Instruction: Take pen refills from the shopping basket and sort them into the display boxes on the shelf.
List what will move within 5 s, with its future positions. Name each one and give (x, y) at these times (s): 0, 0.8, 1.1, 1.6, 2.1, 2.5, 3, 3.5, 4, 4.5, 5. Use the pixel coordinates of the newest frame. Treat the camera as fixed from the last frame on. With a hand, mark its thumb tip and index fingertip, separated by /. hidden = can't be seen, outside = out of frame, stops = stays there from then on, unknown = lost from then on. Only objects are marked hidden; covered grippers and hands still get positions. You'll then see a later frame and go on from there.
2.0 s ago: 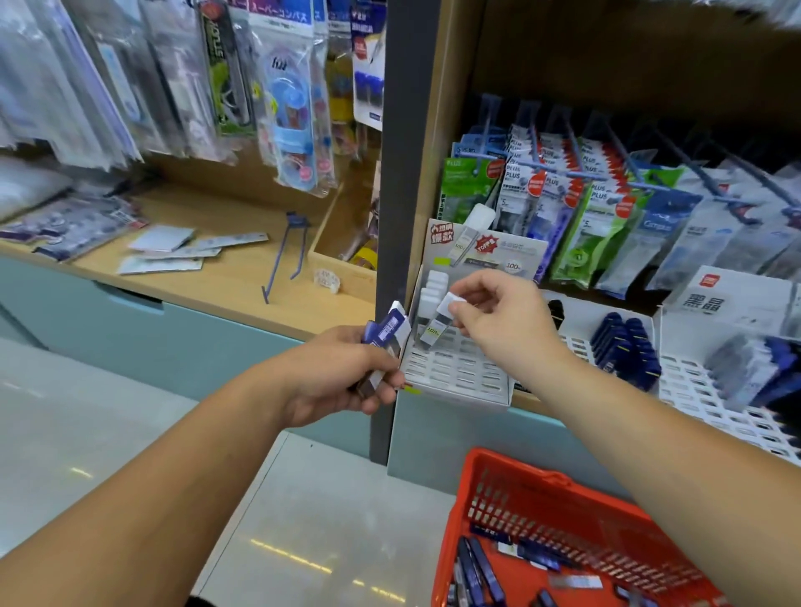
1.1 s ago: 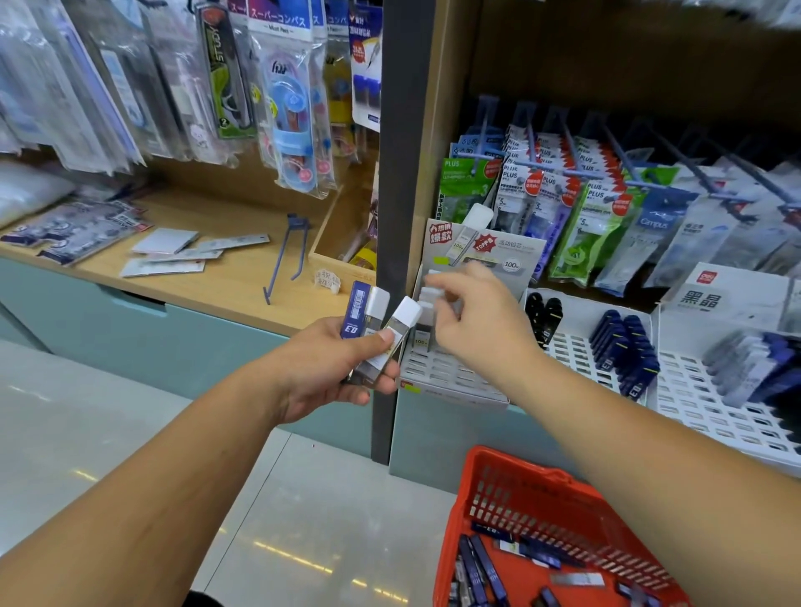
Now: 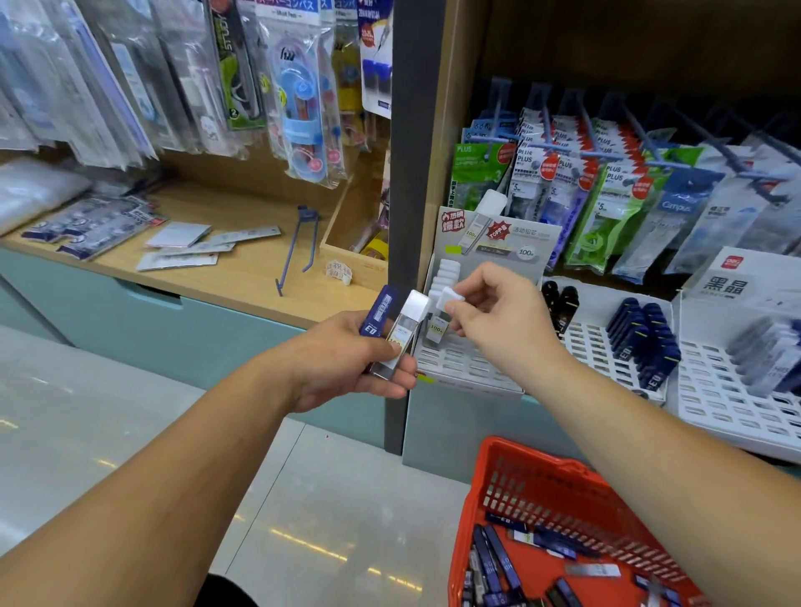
white-capped refill case: (400, 334) (398, 339) (399, 344) (401, 342) (455, 312) (445, 322) (433, 331) (435, 320) stops
dark blue refill case: (378, 314) (372, 317) (375, 323) (374, 323) (380, 313) (376, 318) (388, 325) (513, 341) (613, 337) (664, 320) (653, 327)
purple-blue HB refill case: hidden hidden hidden hidden hidden hidden (397, 341) (460, 345) (527, 349) (595, 321) (608, 291)
left hand: (400, 347)/(406, 336) (394, 353)/(398, 340) (390, 359)/(398, 349) (393, 356)/(401, 345) (403, 331)/(407, 342) (412, 335)/(389, 355) (416, 346)/(395, 362) (544, 377)/(514, 368) (549, 327)/(555, 337) (602, 326)/(604, 315) (639, 301)/(640, 317)
right hand: (451, 303)/(458, 300) (453, 308)/(458, 302) (449, 316)/(458, 319) (442, 306)/(437, 296) (465, 303)/(477, 288) (452, 320)/(457, 309) (442, 323)/(440, 313) (538, 317)/(543, 309) (638, 335)/(648, 329) (681, 340)/(668, 322) (659, 337)/(652, 326)

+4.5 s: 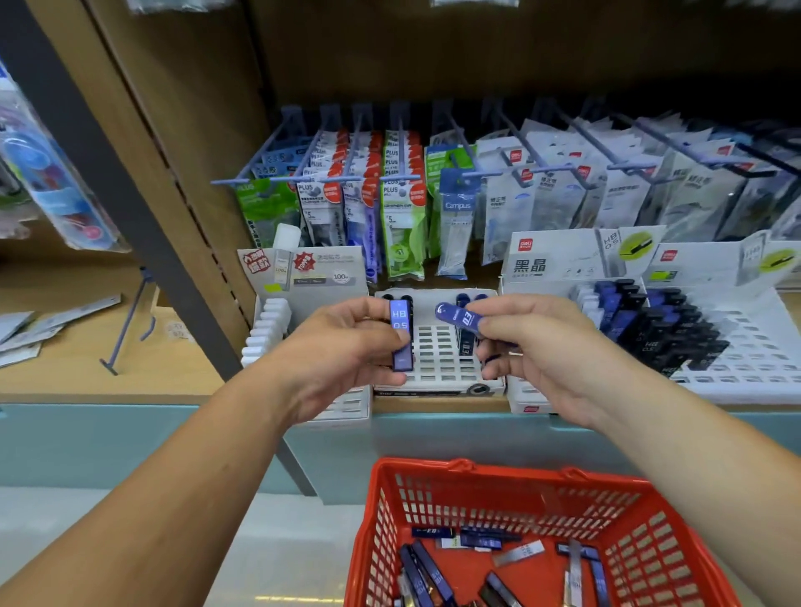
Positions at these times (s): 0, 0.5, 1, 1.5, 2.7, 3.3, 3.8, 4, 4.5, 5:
dark blue refill case: (461, 318) (447, 329) (449, 346) (443, 316) (406, 324) hidden hidden hidden (407, 329) (407, 329)
purple-blue HB refill case: (400, 334) (391, 306) (376, 323) (382, 336) (364, 330) (449, 319) (467, 315) (523, 322) (665, 340) (695, 323)
left hand: (405, 338)/(410, 325) (425, 308)/(423, 326) (411, 332)/(409, 339) (413, 340)/(412, 345) (348, 323)/(345, 309) (430, 291)/(431, 308) (448, 302)/(455, 287) (507, 321)/(514, 304) (661, 325)/(631, 310) (690, 315)/(701, 303)
right hand: (478, 334)/(465, 319) (453, 338)/(450, 327) (453, 332)/(462, 312) (449, 314)/(448, 304) (410, 312)/(399, 297) (477, 299)/(471, 303) (502, 323)/(500, 313) (526, 341)/(523, 337) (671, 353)/(676, 351) (733, 386)/(741, 373)

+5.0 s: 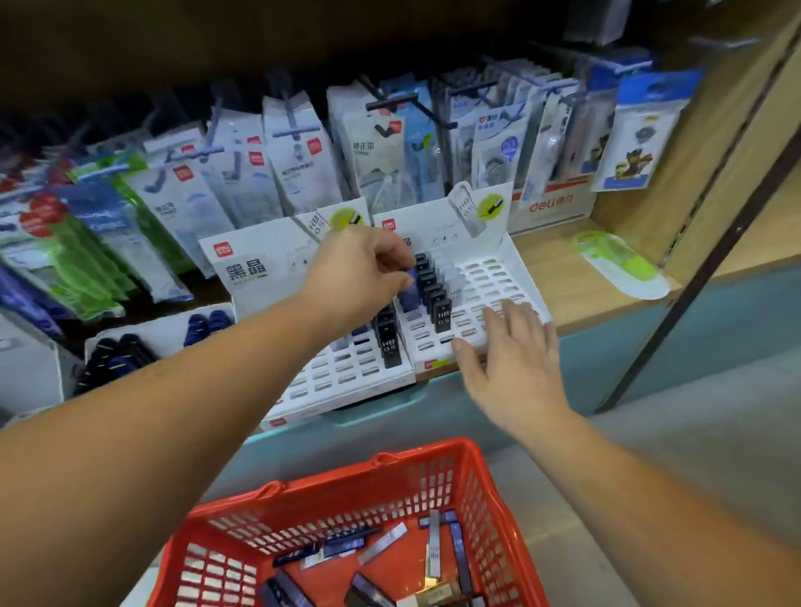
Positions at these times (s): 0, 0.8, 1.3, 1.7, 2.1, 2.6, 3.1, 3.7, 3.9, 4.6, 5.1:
white-capped refill case: hidden hidden hidden hidden hidden hidden (418, 559) (430, 551) (435, 548) (431, 559) (433, 568)
white-capped refill case: hidden hidden hidden hidden hidden hidden (405, 564) (413, 558) (421, 556) (416, 572) (417, 579)
bunch of refill cases: hidden hidden hidden hidden hidden hidden hidden outside (394, 605) outside outside
left hand: (406, 282)/(410, 269) (315, 361)/(320, 361) outside outside outside outside outside/(336, 594) outside outside/(381, 593) outside outside
right hand: (462, 340)/(487, 321) (432, 379)/(452, 346) outside/(381, 563) outside/(397, 600) outside outside (412, 583)/(417, 581) (417, 586)/(420, 583) (423, 585)/(427, 581) (420, 595)/(429, 595) (424, 606)/outside

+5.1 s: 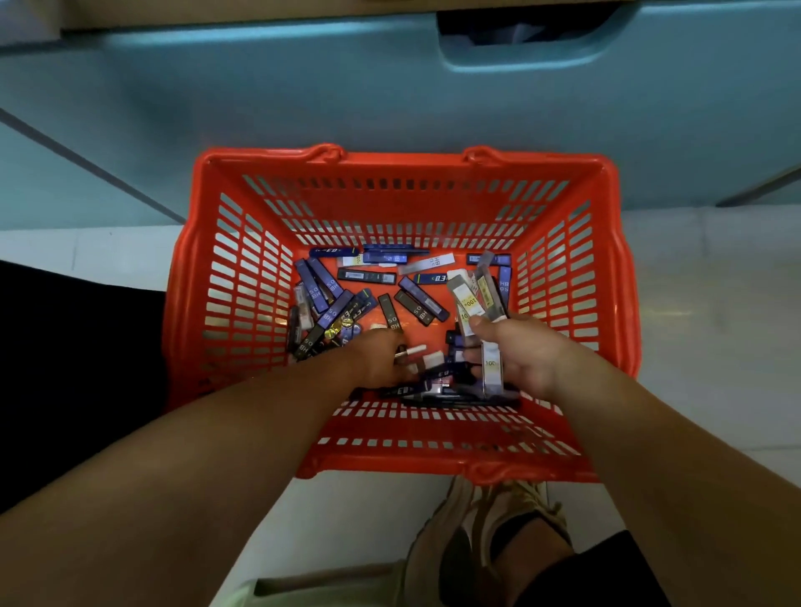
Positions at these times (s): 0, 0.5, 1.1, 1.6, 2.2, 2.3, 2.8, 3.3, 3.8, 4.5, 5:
white-capped refill case: (488, 294) (430, 247) hidden hidden outside outside hidden outside hidden outside outside
white-capped refill case: (492, 368) (462, 342) (138, 241) outside outside outside hidden outside outside outside outside
white-capped refill case: (467, 299) (399, 259) hidden hidden outside outside outside outside outside outside outside
bunch of refill cases: (411, 354) (327, 282) hidden hidden hidden hidden hidden hidden hidden hidden outside
left hand: (416, 371)/(410, 349) (343, 315)/(345, 307) unknown
right hand: (469, 322)/(466, 325) (417, 295)/(409, 306) unknown

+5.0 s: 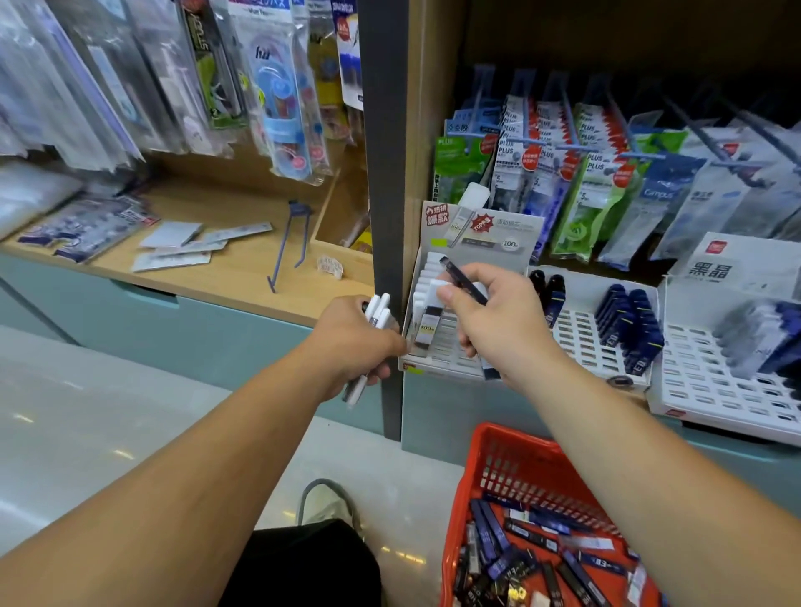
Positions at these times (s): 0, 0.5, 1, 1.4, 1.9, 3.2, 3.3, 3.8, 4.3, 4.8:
white-capped refill case: (429, 318) (421, 327) (421, 332) hidden hidden hidden hidden hidden hidden hidden
white-capped refill case: (487, 363) (487, 356) (488, 349) (488, 343) (509, 299) (464, 279) (461, 278) (454, 279) (468, 261) (468, 261)
white-capped refill case: (359, 386) (373, 374) (371, 370) (406, 373) (439, 362) (421, 309) (413, 305) (418, 292) (429, 295) (450, 306)
black refill case: (464, 283) (444, 301) (442, 312) (513, 271) (546, 259) (476, 256) (471, 255) (464, 261) (484, 271) (511, 285)
bunch of refill cases: (377, 318) (359, 331) (360, 320) (417, 302) (453, 290) (391, 294) (386, 290) (387, 286) (404, 288) (405, 274)
left hand: (409, 345)/(391, 332) (410, 348)/(387, 335) (412, 327)/(388, 321) (472, 325)/(443, 317) (494, 328)/(478, 310) (431, 286)/(436, 291) (427, 282)/(429, 285) (435, 266)/(430, 280) (445, 293)/(441, 295) (464, 277)/(441, 274)
right hand: (443, 285)/(439, 282) (428, 305)/(431, 306) (428, 319)/(430, 314) (486, 275)/(469, 284) (529, 261)/(510, 252) (471, 264)/(461, 250) (467, 264)/(467, 245) (465, 266)/(450, 242) (517, 199)/(512, 265) (465, 296)/(468, 289)

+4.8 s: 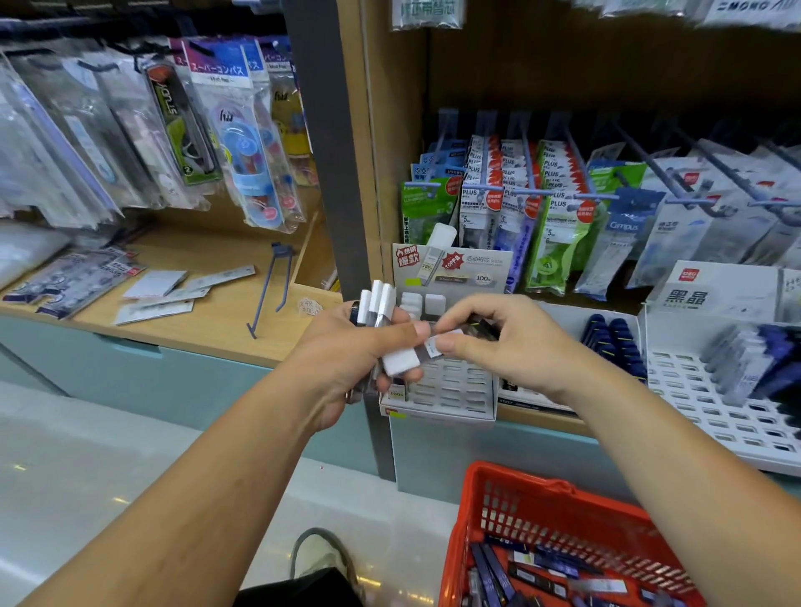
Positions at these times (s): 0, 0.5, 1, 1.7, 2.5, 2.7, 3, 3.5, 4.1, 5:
white-capped refill case: (421, 353) (444, 362) (435, 314) (431, 317) hidden hidden hidden hidden hidden hidden
black refill case: (481, 328) (466, 334) (469, 304) (465, 307) (467, 309) (465, 309) (467, 309) (459, 316) (498, 303) (467, 323)
bunch of refill cases: (373, 323) (378, 322) (368, 343) (355, 345) (364, 346) (367, 336) (366, 331) (368, 335) (370, 342) (402, 342)
white-capped refill case: hidden hidden (383, 342) (391, 329) (435, 322) (433, 326) (433, 325) (430, 335) (427, 326) hidden
white-capped refill case: hidden hidden hidden hidden (382, 326) (395, 334) (396, 328) (405, 327) (451, 314) (433, 332)
left hand: (431, 324)/(410, 319) (431, 321)/(413, 323) (398, 323)/(405, 333) (387, 351)/(394, 343) (392, 343)/(399, 339) (395, 338)/(402, 343) (390, 328)/(391, 346) (388, 351)/(394, 348) (376, 335)/(383, 348) (390, 350)/(404, 353)
right hand: (436, 342)/(439, 334) (426, 357)/(422, 336) (435, 314)/(447, 306) (439, 302)/(436, 288) (439, 313)/(441, 305) (441, 312)/(439, 303) (441, 309)/(439, 301) (440, 313)/(435, 300) (468, 293)/(468, 290) (438, 324)/(437, 304)

